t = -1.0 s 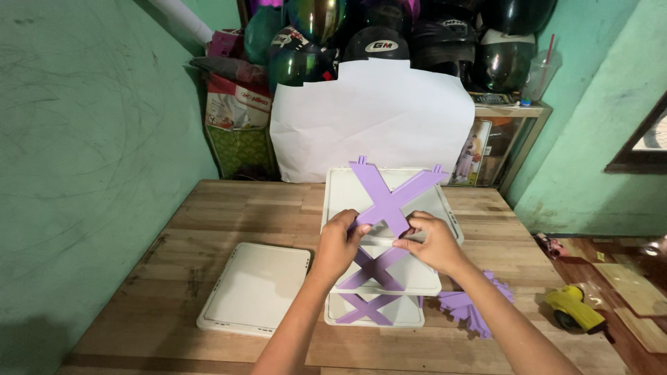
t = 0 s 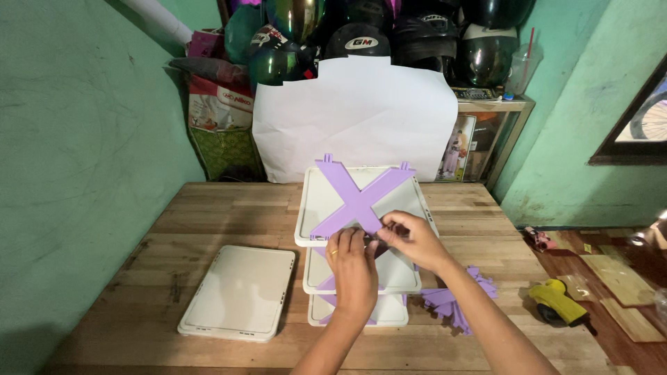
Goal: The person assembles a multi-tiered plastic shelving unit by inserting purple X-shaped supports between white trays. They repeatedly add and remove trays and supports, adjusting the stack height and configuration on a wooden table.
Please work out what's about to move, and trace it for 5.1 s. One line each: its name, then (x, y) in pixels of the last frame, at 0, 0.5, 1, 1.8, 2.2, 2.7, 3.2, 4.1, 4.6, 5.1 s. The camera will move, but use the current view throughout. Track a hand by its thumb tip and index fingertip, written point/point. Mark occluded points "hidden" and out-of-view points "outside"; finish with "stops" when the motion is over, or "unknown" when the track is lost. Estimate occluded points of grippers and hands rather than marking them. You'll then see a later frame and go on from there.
purple X-shaped plastic support: (357, 204) (359, 202) (357, 201) (360, 190) (361, 181) (394, 173) (489, 196) (467, 284) (464, 287) (474, 289)
left hand: (372, 245)/(362, 232) (364, 238)/(365, 229) (365, 236)/(367, 230) (362, 234)/(364, 230) (364, 225)/(365, 225) (365, 227)/(370, 225) (400, 250)/(409, 241) (424, 260)/(431, 237) (418, 268)/(433, 237) (378, 268)/(389, 235)
right hand: (377, 235)/(381, 232) (368, 229)/(368, 235) (368, 228)/(366, 235) (369, 218)/(366, 226) (370, 213)/(368, 225) (395, 206)/(390, 218) (475, 236)/(468, 239) (466, 309)/(463, 309) (476, 308)/(481, 309) (417, 270)/(415, 263)

